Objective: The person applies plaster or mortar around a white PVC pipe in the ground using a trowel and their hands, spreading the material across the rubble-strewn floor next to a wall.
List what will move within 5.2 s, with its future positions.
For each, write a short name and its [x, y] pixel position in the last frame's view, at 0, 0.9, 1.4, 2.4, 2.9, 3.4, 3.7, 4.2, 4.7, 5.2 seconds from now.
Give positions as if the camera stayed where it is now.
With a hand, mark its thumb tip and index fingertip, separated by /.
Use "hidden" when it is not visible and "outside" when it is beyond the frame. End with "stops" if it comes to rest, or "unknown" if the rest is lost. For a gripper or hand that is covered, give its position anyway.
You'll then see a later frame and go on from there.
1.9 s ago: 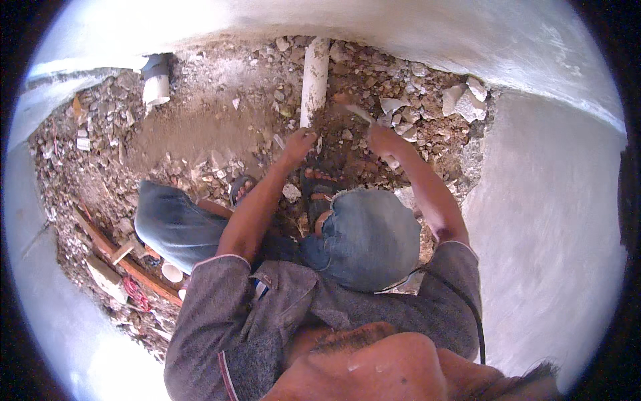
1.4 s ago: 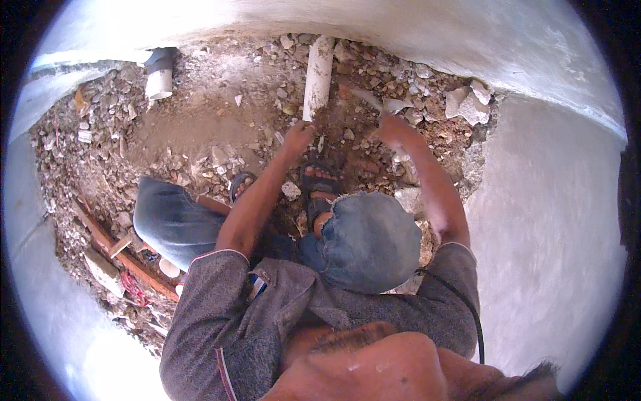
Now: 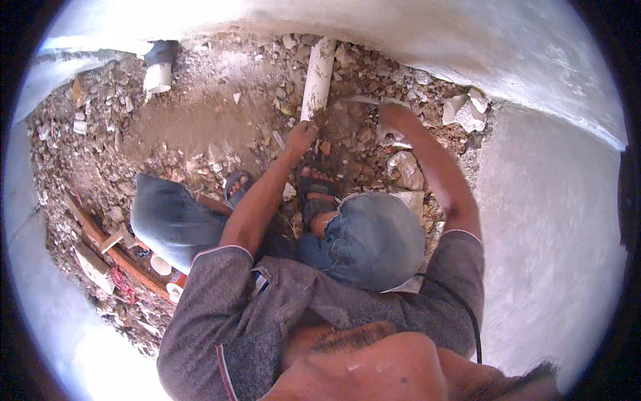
metal trowel with wooden handle: [369, 100] [353, 89] [351, 105] [396, 178] [408, 152] [365, 95] [373, 95] [358, 112] [361, 116] [364, 127]
pale grey stone chunk: hidden hidden hidden [357, 110] [80, 137] hidden hidden hidden hidden hidden
left hand: [314, 128]/[311, 127] [317, 128]/[316, 129] [305, 131]/[304, 130] [350, 121]/[345, 102] [70, 149]/[80, 132] [272, 117]/[270, 111] [329, 145]/[319, 143] [328, 141]/[329, 147] [326, 138]/[327, 144] [325, 135]/[331, 141]
right hand: [382, 125]/[388, 119] [366, 89]/[361, 85] [362, 112]/[363, 110] [388, 207]/[399, 202] [402, 178]/[411, 171] [369, 125]/[371, 107] [375, 117]/[372, 109] [361, 135]/[362, 129] [361, 138]/[361, 130] [373, 154]/[365, 133]

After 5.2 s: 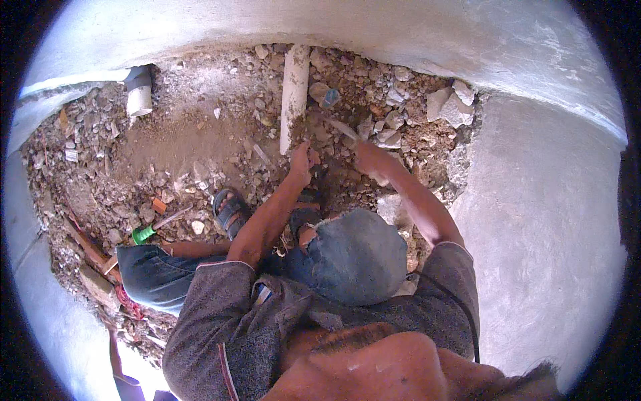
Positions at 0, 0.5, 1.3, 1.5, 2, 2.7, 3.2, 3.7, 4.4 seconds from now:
metal trowel with wooden handle: [347, 131] [342, 111] [379, 163] [390, 151] [348, 106] [354, 102] [342, 113] [353, 132] [344, 126]
rubble chunk with blue patch: [325, 95] [325, 95] [329, 81] [303, 83] hidden hidden hidden hidden hidden
left hand: [309, 142]/[315, 148] [308, 146]/[310, 147] [310, 95]/[314, 83] [274, 89]/[281, 78] [124, 235]/[127, 235] [294, 133]/[291, 120] [312, 138]/[305, 140] [312, 144]/[299, 141] [320, 142]/[304, 136]
right hand: [357, 159]/[348, 138] [351, 134]/[352, 123] [364, 198]/[377, 186] [375, 182]/[387, 173] [347, 137]/[350, 127] [355, 131]/[358, 126] [337, 132]/[337, 107] [364, 163]/[368, 146] [348, 155]/[351, 148]

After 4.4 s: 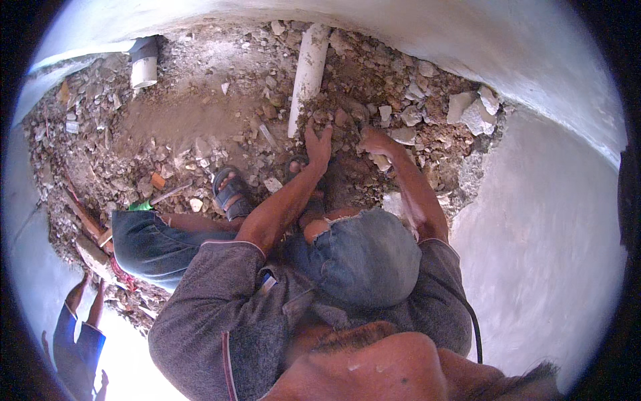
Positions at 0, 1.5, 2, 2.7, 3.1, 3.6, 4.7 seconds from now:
metal trowel with wooden handle: [357, 112] [312, 114] [107, 96] [361, 108] [360, 95] [361, 113] [353, 135]
left hand: [330, 127]/[313, 119] [300, 109]/[287, 109] [65, 168]/[68, 180] [329, 131]/[332, 133] [321, 127]/[326, 128] [315, 128]/[320, 129] [336, 122]/[316, 126]
right hand: [357, 143]/[361, 136] [305, 146]/[307, 134] [132, 127]/[139, 93] [375, 136]/[375, 127] [371, 115]/[369, 105] [375, 136]/[375, 125] [357, 161]/[355, 152]

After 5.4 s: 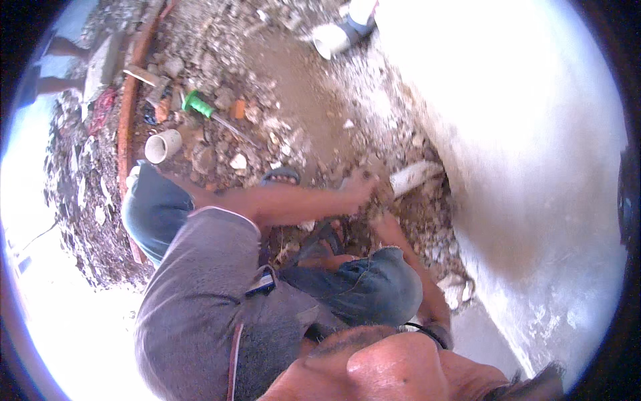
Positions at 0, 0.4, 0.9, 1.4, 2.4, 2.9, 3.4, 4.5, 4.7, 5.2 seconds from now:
metal trowel with wooden handle: [379, 190] outside [413, 237] [423, 222] [393, 240] [419, 224] [392, 233] [387, 249] [390, 188] [354, 34]
left hand: [373, 178]/[363, 171] outside [366, 217]/[362, 219] [361, 222]/[355, 218] [372, 218]/[364, 214] [367, 223]/[356, 213] [375, 223]/[360, 212] [392, 241]/[386, 224] [389, 175]/[377, 161] [284, 46]/[279, 46]
right hand: [366, 216]/[369, 214] [285, 35]/[295, 32] [402, 260]/[412, 255] [413, 245]/[420, 238] [389, 256]/[394, 251] [407, 246]/[410, 242] [385, 247]/[388, 237] [374, 272]/[376, 261] [376, 205]/[377, 198] [354, 88]/[362, 80]

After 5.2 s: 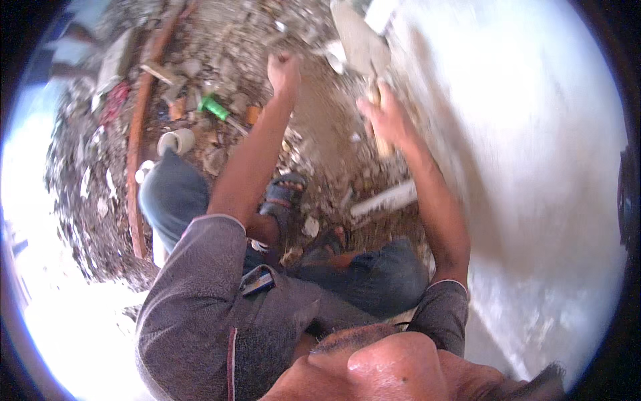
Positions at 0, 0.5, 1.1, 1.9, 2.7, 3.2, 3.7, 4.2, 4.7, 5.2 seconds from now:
metal trowel with wooden handle: [365, 52] [423, 230] [399, 244] [399, 236] [380, 249] [327, 60] [424, 186] [396, 249] [401, 243] [416, 244]
left hand: [297, 59]/[292, 59] [373, 239]/[368, 234] [375, 232]/[368, 222] [378, 237]/[367, 222] [381, 245]/[380, 231] [318, 46]/[307, 45] [353, 160]/[351, 156] [370, 236]/[363, 227] [368, 237]/[361, 226] [365, 241]/[364, 228]
right hand: [363, 104]/[370, 96] [404, 253]/[413, 245] [398, 255]/[399, 246] [383, 253]/[384, 250] [359, 276]/[360, 269] [339, 88]/[343, 88] [403, 219]/[417, 206] [394, 268]/[396, 265] [404, 259]/[405, 255] [391, 259]/[398, 250]

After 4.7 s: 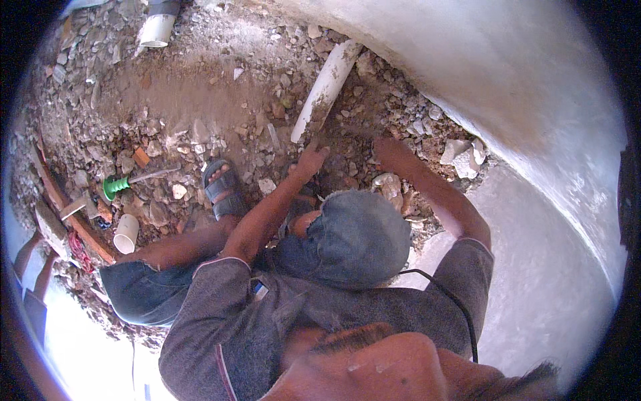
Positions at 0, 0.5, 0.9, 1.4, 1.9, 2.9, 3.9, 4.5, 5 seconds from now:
metal trowel with wooden handle: [365, 133] [384, 121] [368, 139] [362, 138] [385, 147] [425, 192] [425, 192] hidden hidden
left hand: [330, 149]/[317, 140] [330, 154]/[322, 140] [329, 154]/[320, 139] [328, 152]/[320, 138] [323, 151]/[319, 140] [328, 146]/[318, 140] [328, 133]/[332, 134] [318, 112]/[316, 110] [35, 145]/[41, 144]
right hand: [382, 146]/[381, 140] [371, 150]/[372, 136] [361, 168]/[363, 152] [363, 161]/[362, 144] [384, 181]/[389, 172] [334, 98]/[348, 85] [330, 126]/[325, 122] [312, 105]/[302, 112] [53, 137]/[56, 120]

